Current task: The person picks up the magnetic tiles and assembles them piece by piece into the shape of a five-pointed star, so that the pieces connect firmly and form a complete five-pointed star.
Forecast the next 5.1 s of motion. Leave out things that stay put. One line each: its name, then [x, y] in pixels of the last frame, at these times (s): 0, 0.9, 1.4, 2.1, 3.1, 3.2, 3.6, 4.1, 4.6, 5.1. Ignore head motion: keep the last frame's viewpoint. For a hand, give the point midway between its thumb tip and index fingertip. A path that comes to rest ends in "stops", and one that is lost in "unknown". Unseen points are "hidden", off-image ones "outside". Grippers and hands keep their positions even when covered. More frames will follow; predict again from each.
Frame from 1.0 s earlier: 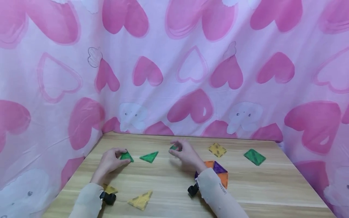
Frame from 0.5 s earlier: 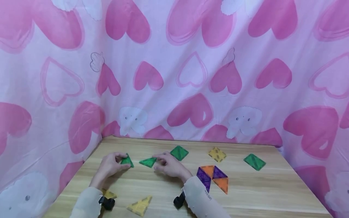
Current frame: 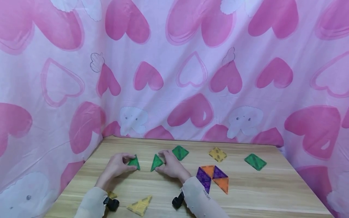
green triangle tile: [134, 162] [145, 164] stops
yellow triangle tile: [112, 195] [112, 195] [112, 195] [112, 195] [112, 195] [112, 195] [106, 193] [119, 188] [130, 189] [137, 193]
yellow triangle tile: [141, 206] [141, 206] [141, 206] [141, 206] [141, 206] [141, 206] [139, 205] [149, 193] [148, 190] [146, 192]
left hand: [135, 164] [144, 166] [144, 167] [144, 166] [117, 173] [113, 177] [108, 189] [118, 187] [130, 190] [136, 193]
right hand: [156, 163] [153, 165] [151, 167] [156, 165] [149, 192] [147, 196] [146, 198] [152, 186] [151, 190] [147, 192]

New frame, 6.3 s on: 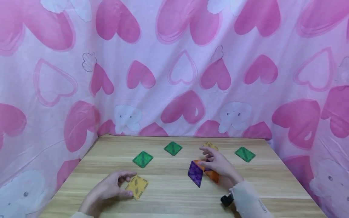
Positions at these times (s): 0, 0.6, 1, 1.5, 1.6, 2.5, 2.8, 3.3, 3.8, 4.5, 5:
purple and orange tile assembly: [202, 171] [200, 170] [196, 169] [195, 169] [195, 170] [196, 168] [196, 167] [193, 167] [191, 168] stops
left hand: [133, 186] [174, 170] [190, 172] [189, 175] [188, 175] [191, 169] [194, 170] [192, 166] [192, 168] [190, 170] [190, 171]
right hand: [200, 156] [202, 167] [200, 166] [200, 167] [200, 165] [201, 157] [202, 156] [198, 159] [192, 168] [195, 166] [226, 149]

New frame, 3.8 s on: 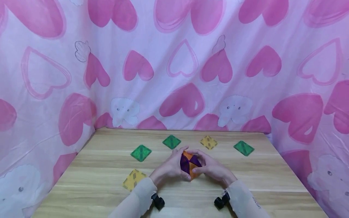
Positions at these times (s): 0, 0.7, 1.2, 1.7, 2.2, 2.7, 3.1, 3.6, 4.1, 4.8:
green diamond tile pair: [244, 148] [244, 148] [244, 148] [242, 151] [234, 154] [219, 160] [212, 162] [209, 163] stops
purple and orange tile assembly: [190, 163] [191, 165] [191, 165] [191, 166] [190, 169] [186, 173] [187, 176] stops
left hand: [191, 163] [189, 165] [189, 165] [189, 166] [187, 169] [189, 165] [201, 161] [202, 166] [202, 166] [204, 159]
right hand: [191, 163] [193, 161] [225, 144] [241, 153] [232, 159] [222, 169] [216, 164] [213, 167] [212, 166] [214, 161]

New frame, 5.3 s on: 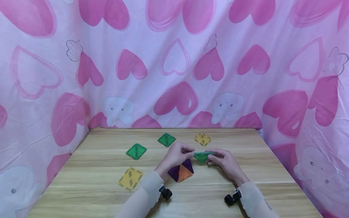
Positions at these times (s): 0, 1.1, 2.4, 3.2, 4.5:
yellow diamond tile pair: [203, 139] [203, 139] [202, 142] [193, 151] [190, 152]
green diamond tile pair: [202, 157] [196, 165] [191, 174] stops
left hand: [194, 153] [185, 163] [179, 164] [183, 150] [182, 154]
right hand: [208, 155] [201, 165] [204, 148] [200, 154] [197, 151]

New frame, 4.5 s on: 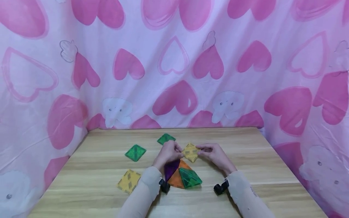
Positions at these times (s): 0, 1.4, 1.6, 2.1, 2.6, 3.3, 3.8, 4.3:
yellow diamond tile pair: [190, 153] [192, 152] [192, 153] [191, 159] stops
left hand: [183, 155] [178, 154] [175, 167] [177, 165] [176, 164] [175, 163] [163, 147] [170, 144]
right hand: [198, 151] [201, 148] [200, 150] [199, 156] [199, 157] [198, 156] [203, 143] [201, 142]

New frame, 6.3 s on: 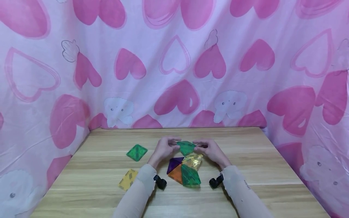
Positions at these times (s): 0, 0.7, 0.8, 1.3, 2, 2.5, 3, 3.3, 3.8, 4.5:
green diamond tile pair: [186, 148] [184, 147] [184, 147] [184, 147] [174, 147] [178, 154] [181, 149] [188, 144] stops
yellow diamond tile pair: [193, 160] [193, 160] [193, 160] [193, 160] [192, 151] [192, 150] [196, 147] [202, 143] stops
green diamond tile pair: [190, 176] [190, 176] [190, 176] [190, 176] [199, 165] [200, 164] [203, 160] [208, 156] stops
purple and orange tile assembly: [177, 169] [177, 169] [177, 169] [177, 169] [185, 166] [186, 166] [190, 161] [194, 156] stops
left hand: [181, 144] [178, 145] [178, 145] [176, 145] [168, 142] [172, 148] [174, 145] [174, 142] [156, 140] [136, 152]
right hand: [194, 147] [209, 146] [211, 150] [202, 172] [204, 165] [205, 162] [210, 158] [215, 155] stops

